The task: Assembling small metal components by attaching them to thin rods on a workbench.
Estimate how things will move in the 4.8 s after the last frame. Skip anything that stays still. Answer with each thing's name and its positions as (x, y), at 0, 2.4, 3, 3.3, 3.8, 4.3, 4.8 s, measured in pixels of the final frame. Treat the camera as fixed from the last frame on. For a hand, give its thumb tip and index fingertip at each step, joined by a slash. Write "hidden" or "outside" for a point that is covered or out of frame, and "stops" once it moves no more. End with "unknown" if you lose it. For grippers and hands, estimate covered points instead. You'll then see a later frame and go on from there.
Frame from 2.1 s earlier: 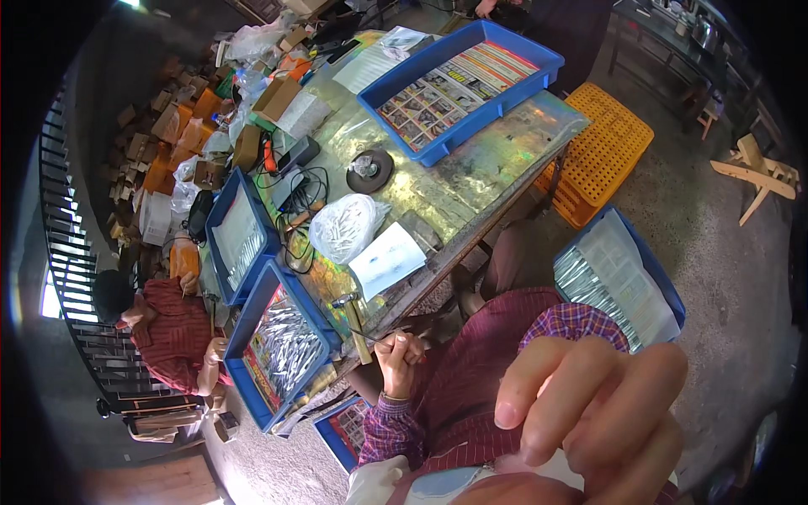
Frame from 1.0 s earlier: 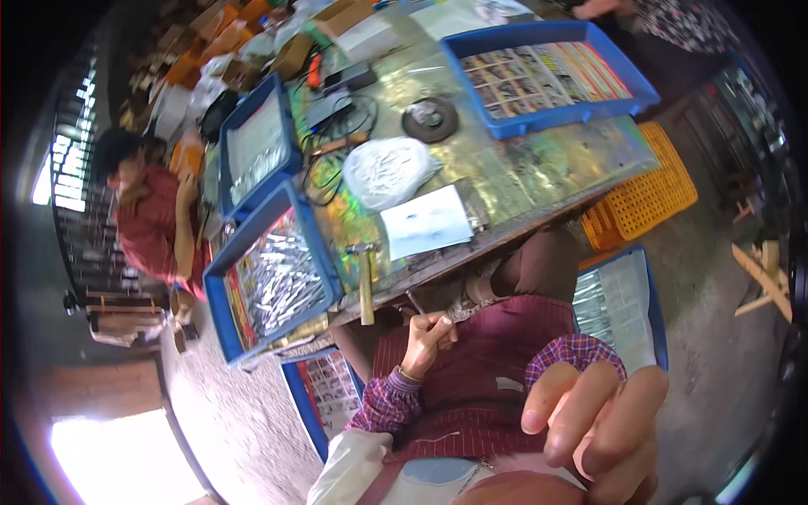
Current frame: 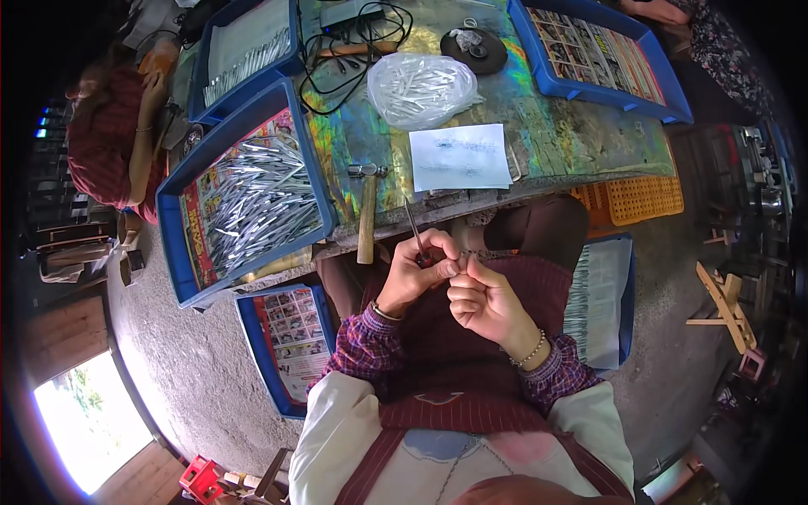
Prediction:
red-handled screwdriver: (417, 236) (431, 323) (420, 324) (420, 322) (420, 319) stops
left hand: (458, 264)/(453, 255) (448, 295)/(465, 277) (438, 300)/(458, 287) stops
right hand: (473, 257)/(472, 265) (513, 254)/(491, 255) (504, 277)/(469, 279) (502, 277)/(469, 280) (499, 281)/(469, 286) (502, 278)/(473, 284) (497, 282)/(470, 290)

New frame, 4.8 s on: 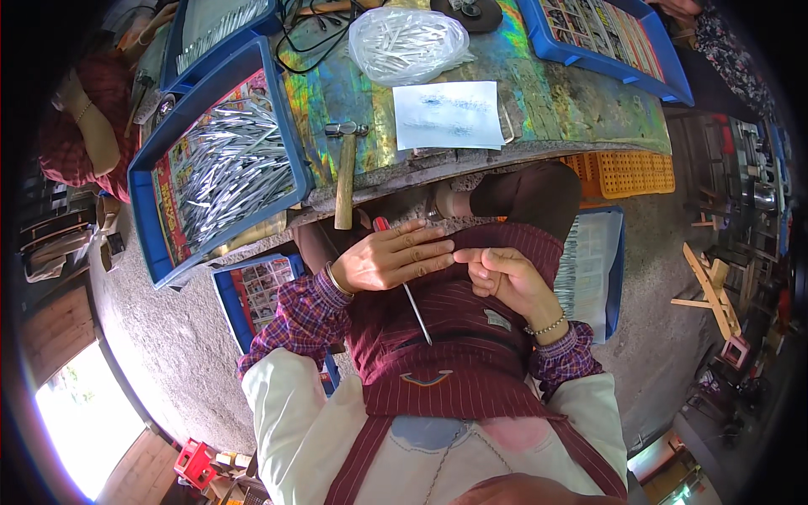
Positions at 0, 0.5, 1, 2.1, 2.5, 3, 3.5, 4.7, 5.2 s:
red-handled screwdriver: (405, 285) (404, 285) (322, 179) (297, 67) (269, 134) (258, 124) hidden (402, 36) (403, 35)
left hand: (421, 268)/(447, 253) (420, 257)/(440, 241) (340, 154)/(351, 138) (273, 88)/(278, 75) (271, 151)/(266, 136) (255, 135)/(252, 132) (342, 181)/(356, 175) (386, 50)/(392, 40) (397, 44)/(397, 40)
right hand: (486, 251)/(457, 258) (509, 221)/(511, 253) (473, 227)/(469, 254) (344, 321)/(323, 319) (362, 298)/(337, 308) (360, 306)/(341, 307) (410, 229)/(386, 224) (475, 220)/(461, 213) (490, 218)/(476, 217)

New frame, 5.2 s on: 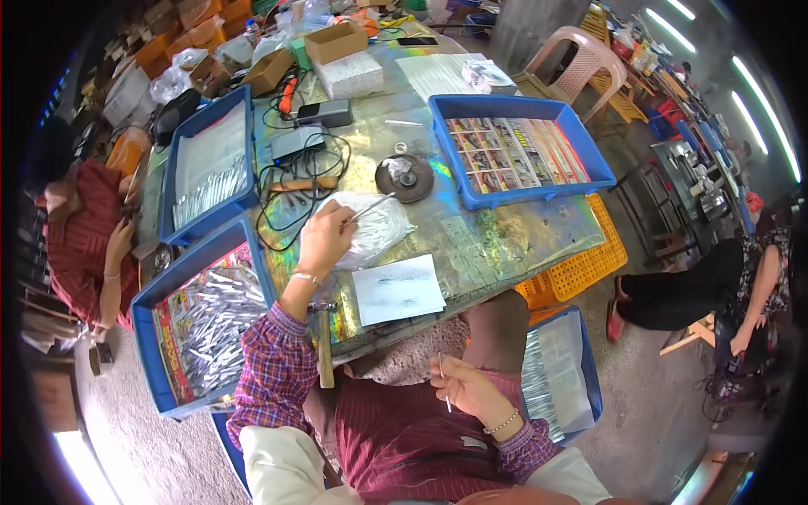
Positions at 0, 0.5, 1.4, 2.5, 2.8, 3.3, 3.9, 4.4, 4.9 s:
red-handled screwdriver: (357, 215) (331, 200) (398, 312) (417, 342) (413, 345) (430, 359) (442, 372) (447, 379) (452, 382)
slim metal tweezer piece: (444, 384) (431, 361) (447, 352) (454, 348) (466, 350) (475, 357) stops
small white plastic strip: hidden hidden (427, 350) (427, 351) (432, 351) (464, 347) (473, 352) stops
left hand: (353, 223)/(353, 219) (348, 213)/(346, 210) (419, 334)/(418, 330) (434, 361)/(435, 357) (429, 359)/(432, 359) (435, 360)/(444, 348) (444, 369)/(455, 359) (437, 372)/(456, 360) (439, 374)/(461, 358)
right hand: (449, 361)/(437, 362) (455, 362)/(450, 361) (452, 357)/(437, 358) (451, 366)/(440, 356) (469, 358)/(453, 348) (478, 356)/(471, 347) (470, 363)/(467, 346) stops

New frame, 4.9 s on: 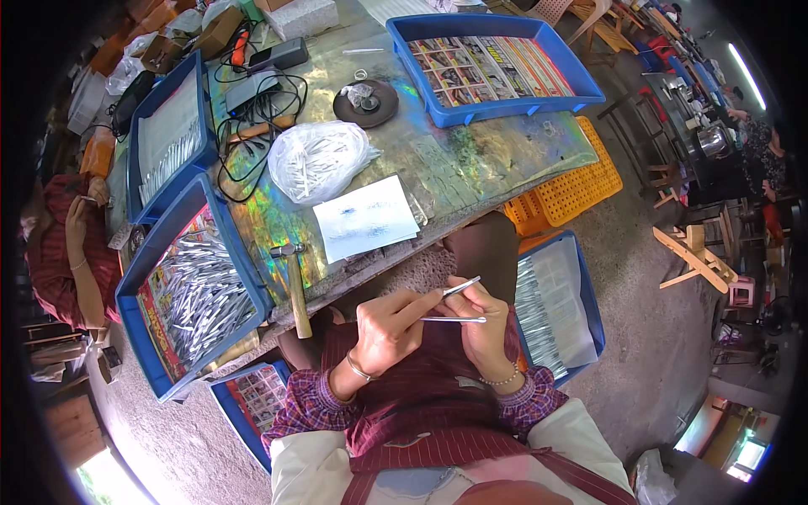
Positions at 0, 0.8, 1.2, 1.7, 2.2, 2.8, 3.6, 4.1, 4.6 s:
red-handled screwdriver: (433, 319) (402, 268) (304, 250) (310, 232) (325, 206) (347, 213) (304, 247) (329, 246) (366, 254)
slim metal tweezer piece: (460, 288) (434, 317) (417, 263) (374, 232) (389, 227) (408, 219) (529, 223) (525, 274) hidden
small white plastic strip: (458, 287) (431, 309) (408, 260) (395, 243) (382, 229) (448, 225) (523, 222) hidden hidden
left hand: (419, 311)/(439, 291) (416, 287)/(423, 290) (323, 236)/(348, 256) (329, 210)/(340, 237) (341, 195)/(355, 228) (381, 190)/(389, 216) (331, 238)/(343, 250) (365, 245)/(362, 244) (396, 282)/(396, 280)
right hand: (449, 297)/(449, 279) (438, 311)/(422, 308) (426, 268)/(419, 254) (379, 230)/(373, 223) (406, 227)/(407, 218) (408, 225)/(410, 218) (562, 223)/(557, 218) (529, 277)/(529, 274) (541, 272)/(539, 266)

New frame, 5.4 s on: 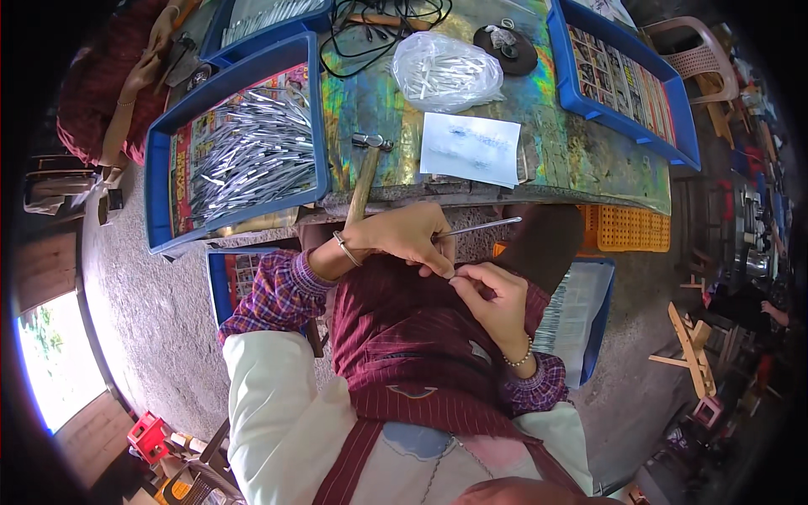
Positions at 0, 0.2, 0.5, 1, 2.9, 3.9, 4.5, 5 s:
red-handled screwdriver: (457, 232) (460, 234) (461, 206) (398, 45) (302, 131) (463, 177) (418, 72) (427, 47)
left hand: (449, 273)/(441, 269) (446, 275)/(440, 270) (451, 241)/(448, 236) (407, 63)/(407, 58) (298, 143)/(298, 135) (440, 163)/(467, 158) (429, 82)/(433, 75) (436, 72)/(438, 67)
right hand: (457, 281)/(460, 271) (453, 281)/(456, 271) (477, 259)/(477, 250) (492, 98)/(486, 88) (467, 262)/(443, 247) (504, 237)/(495, 241) (495, 245)/(482, 250) (482, 252)/(463, 251)

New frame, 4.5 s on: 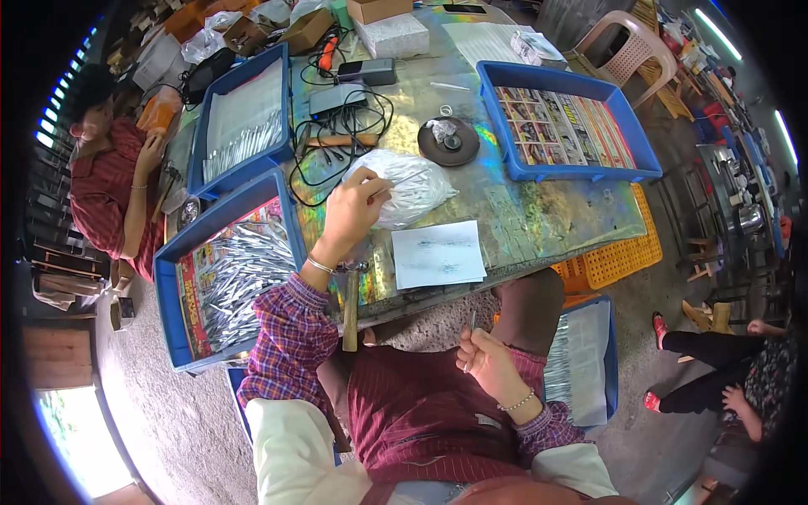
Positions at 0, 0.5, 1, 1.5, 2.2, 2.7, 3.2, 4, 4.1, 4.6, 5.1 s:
red-handled screwdriver: (374, 189) (372, 169) (419, 282) (429, 298) (458, 338) (454, 335) (436, 302) (329, 305) (398, 256) (406, 241) (412, 235)
slim metal tweezer piece: (470, 341) (464, 345) (466, 340) (484, 330) (487, 321) (479, 334) (463, 352) (444, 258) (446, 259) (453, 259) (456, 260)
small white plastic strip: hidden hidden (443, 309) (465, 327) (486, 319) (476, 340) (460, 347) (453, 296) (452, 290) (447, 259) (449, 260)
left hand: (386, 196)/(388, 188) (386, 191)/(386, 186) (446, 314)/(450, 286) (440, 322)/(442, 317) (454, 335)/(464, 323) (461, 341)/(464, 329) (453, 326)/(455, 323) (387, 261)/(401, 287) (410, 237)/(415, 264) (425, 229)/(422, 261) (435, 231)/(437, 256)
right hand: (478, 330)/(467, 337) (467, 339)/(451, 341) (470, 334)/(454, 329) (490, 324)/(475, 317) (485, 329)/(479, 313) (488, 327)/(475, 317) (464, 342)/(450, 343) (448, 265)/(446, 261) (447, 264)/(445, 258) (466, 262)/(467, 257) (468, 262)/(472, 258)

